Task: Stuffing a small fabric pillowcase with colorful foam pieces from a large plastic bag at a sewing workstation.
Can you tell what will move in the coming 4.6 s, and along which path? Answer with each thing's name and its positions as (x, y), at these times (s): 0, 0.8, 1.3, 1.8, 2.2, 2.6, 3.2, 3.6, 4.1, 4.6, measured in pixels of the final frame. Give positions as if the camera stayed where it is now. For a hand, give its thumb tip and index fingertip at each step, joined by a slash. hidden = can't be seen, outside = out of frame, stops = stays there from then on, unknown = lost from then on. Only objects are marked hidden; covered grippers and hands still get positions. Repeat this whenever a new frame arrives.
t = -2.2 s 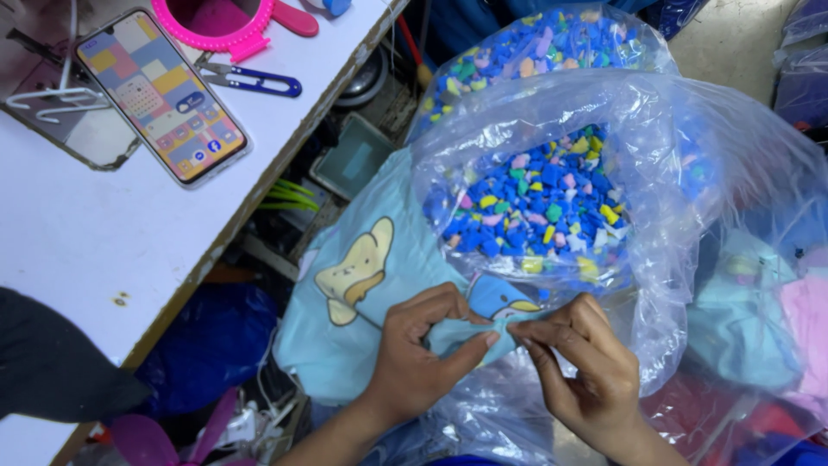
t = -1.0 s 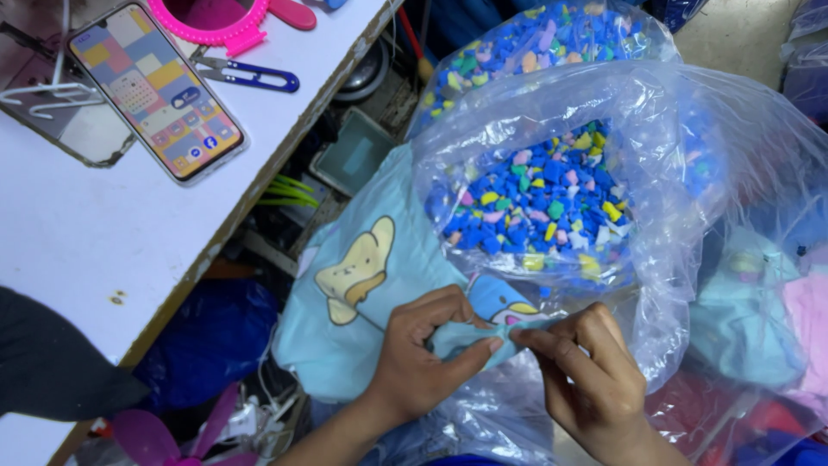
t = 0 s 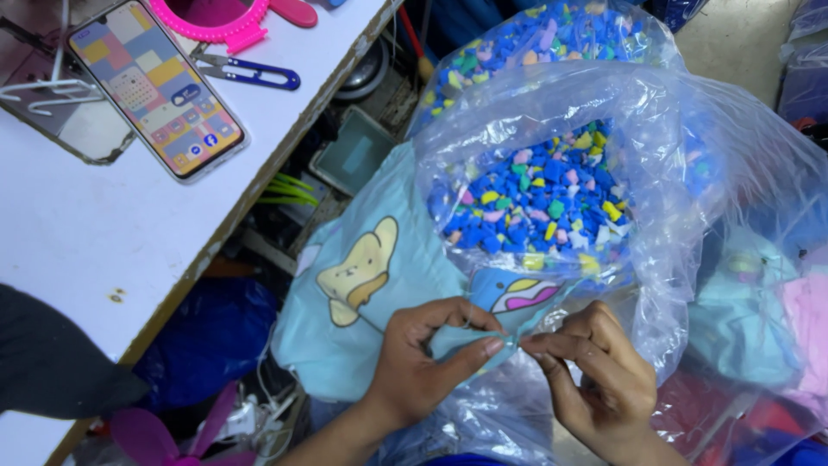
left hand: (499, 340)/(496, 338) (502, 337)/(469, 319) (495, 335)/(461, 311) (506, 342)/(463, 310) (498, 338)/(456, 293) (493, 340)/(459, 290) (498, 335)/(460, 284) (494, 328)/(454, 275) (501, 327)/(457, 282) (500, 329)/(467, 289)
right hand: (536, 343)/(530, 340) (534, 348)/(531, 341) (535, 343)/(526, 337) (529, 341)/(520, 335) (528, 339)/(525, 337) (529, 346)/(524, 340) (524, 337)/(528, 334) (529, 335)/(525, 327) (526, 337)/(520, 330) (519, 334)/(523, 333)

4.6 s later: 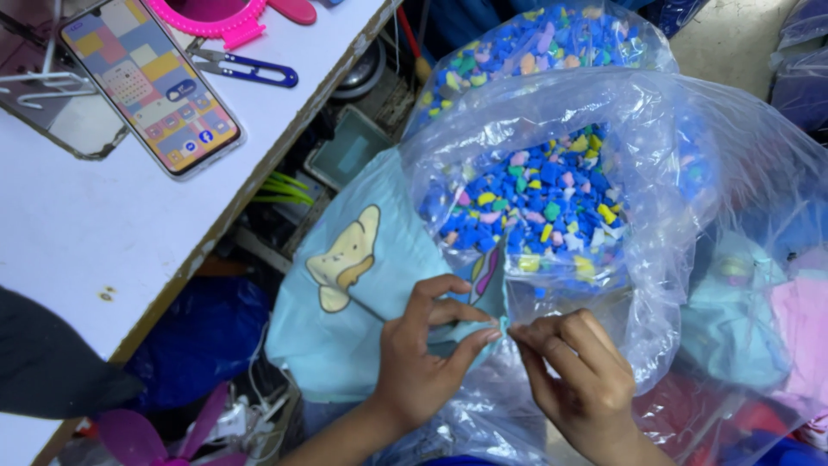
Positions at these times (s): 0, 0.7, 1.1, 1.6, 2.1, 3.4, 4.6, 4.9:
left hand: (498, 330)/(465, 289) (485, 322)/(454, 272) (489, 331)/(461, 276) (492, 334)/(452, 286) (497, 340)/(458, 287) (496, 330)/(452, 290) (488, 340)/(446, 292) (493, 343)/(442, 302)
right hand: (517, 335)/(521, 334) (514, 333)/(515, 329) (517, 337)/(517, 337) (520, 342)/(521, 343) (513, 349)/(519, 349) (517, 345)/(512, 343) (511, 355)/(515, 353) (511, 357)/(513, 355)

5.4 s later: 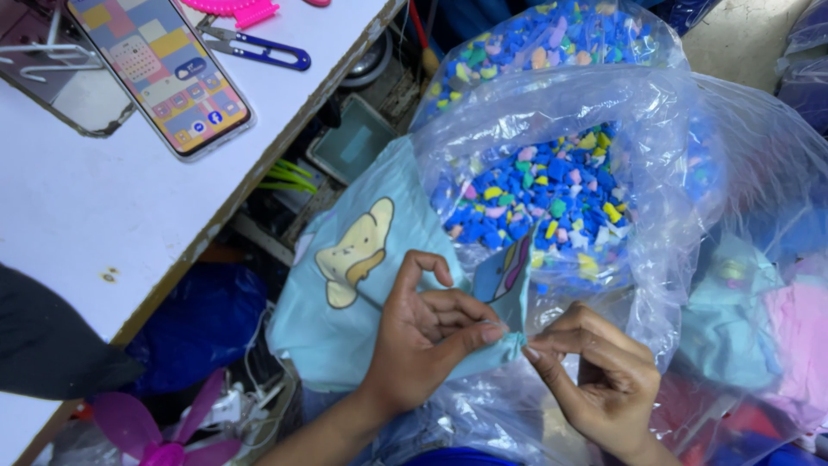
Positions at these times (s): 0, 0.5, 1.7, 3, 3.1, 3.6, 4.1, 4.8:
left hand: (501, 330)/(448, 290) (500, 321)/(443, 289) (492, 329)/(455, 271) (497, 326)/(461, 280) (496, 325)/(465, 285) (496, 307)/(458, 268) (486, 317)/(447, 271) (478, 320)/(466, 263)
right hand: (528, 346)/(533, 346) (526, 342)/(526, 342) (519, 335)/(526, 333) (520, 340)/(523, 339) (517, 341)/(520, 342) (503, 322)/(510, 301) (486, 338)/(495, 304) (489, 342)/(498, 332)

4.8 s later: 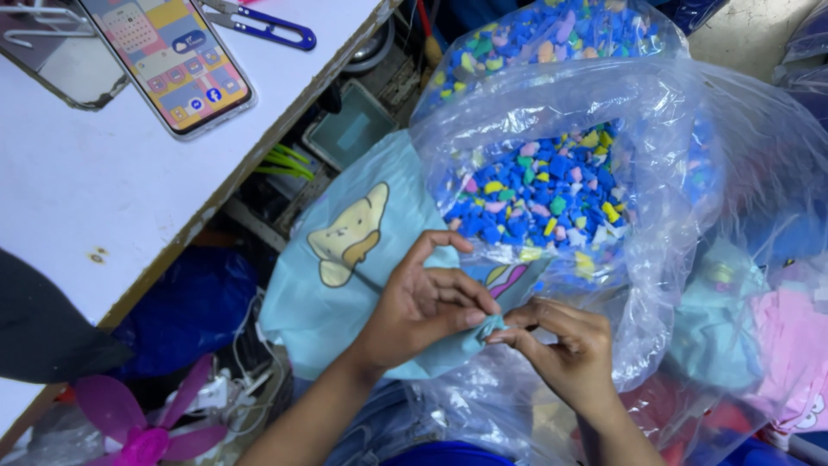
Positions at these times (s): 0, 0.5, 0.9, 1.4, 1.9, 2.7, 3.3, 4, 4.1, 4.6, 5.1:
light blue cartoon-print pillowcase: (374, 252) (371, 249) (377, 251) (374, 259) (374, 261) (373, 268) (362, 261) (356, 270) (354, 276) (363, 273) (463, 235)
left hand: (484, 316)/(473, 257) (457, 292)/(427, 250) (434, 265)/(405, 240) (476, 322)/(466, 301) (462, 322)/(461, 311) (329, 297)/(349, 256) (350, 313)/(388, 304) (354, 325)/(361, 324) (343, 322)/(349, 324) (307, 298)/(316, 309) (235, 270)/(265, 241)
right hand: (491, 337)/(501, 328) (507, 331)/(508, 334) (508, 320)/(514, 321) (459, 348)/(470, 338) (495, 295)/(490, 282) (587, 230)/(590, 232) (617, 216)/(616, 212) (417, 270)/(387, 197) (395, 248)/(376, 226) (434, 255)/(442, 263) (596, 253)/(604, 237)

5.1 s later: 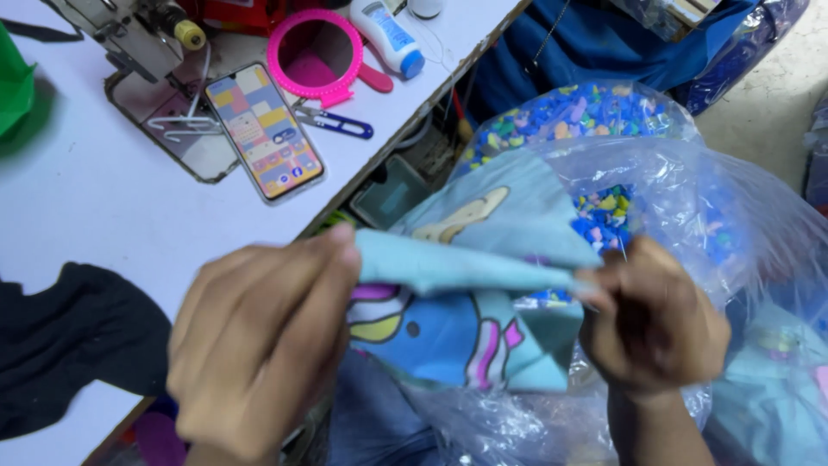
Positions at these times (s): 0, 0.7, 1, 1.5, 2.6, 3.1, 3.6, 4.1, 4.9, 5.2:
light blue cartoon-print pillowcase: (472, 265) (427, 282) (425, 283) (423, 272) (409, 267) (403, 271) stops
left hand: (343, 272)/(356, 259) (309, 311)/(330, 315) (312, 318)/(327, 326) (467, 359)/(470, 363) (464, 314)/(456, 336) (470, 329)/(471, 337) (469, 337)/(470, 342) (471, 338)/(473, 344) (473, 336)/(472, 346) (476, 347)/(472, 360)
right hand: (578, 287)/(584, 275) (509, 360)/(502, 351) (508, 365)/(505, 362) (506, 345)/(509, 338) (539, 346)/(559, 337) (542, 338)/(536, 327) (523, 331)/(508, 324) (523, 330)/(508, 322) (525, 335)/(508, 324) (519, 356)/(504, 340)

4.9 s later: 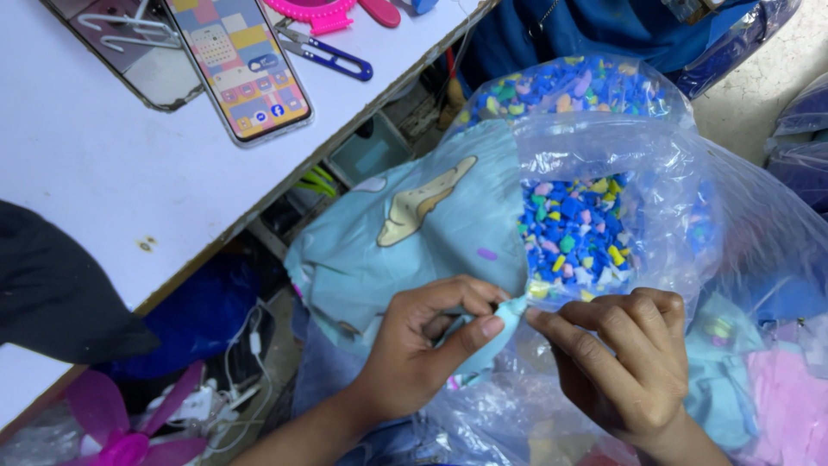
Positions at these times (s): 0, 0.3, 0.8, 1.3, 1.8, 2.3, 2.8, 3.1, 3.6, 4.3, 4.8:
left hand: (497, 321)/(492, 331) (509, 336)/(498, 349) (512, 353)/(503, 360) (497, 334)/(498, 333) (510, 343)/(508, 347) (503, 344)/(499, 347) (500, 346)/(502, 348) (502, 350)/(504, 350) (504, 337)/(507, 341) (501, 332)/(498, 338) (500, 327)/(500, 328)
right hand: (553, 322)/(535, 309) (545, 346)/(526, 326) (519, 344)/(519, 337) (519, 326)/(516, 314) (527, 340)/(518, 342) (518, 338)/(509, 343) (515, 346)/(510, 355) (517, 347)/(510, 352) (523, 336)/(517, 335) (521, 332)/(518, 332) (525, 320)/(517, 322)

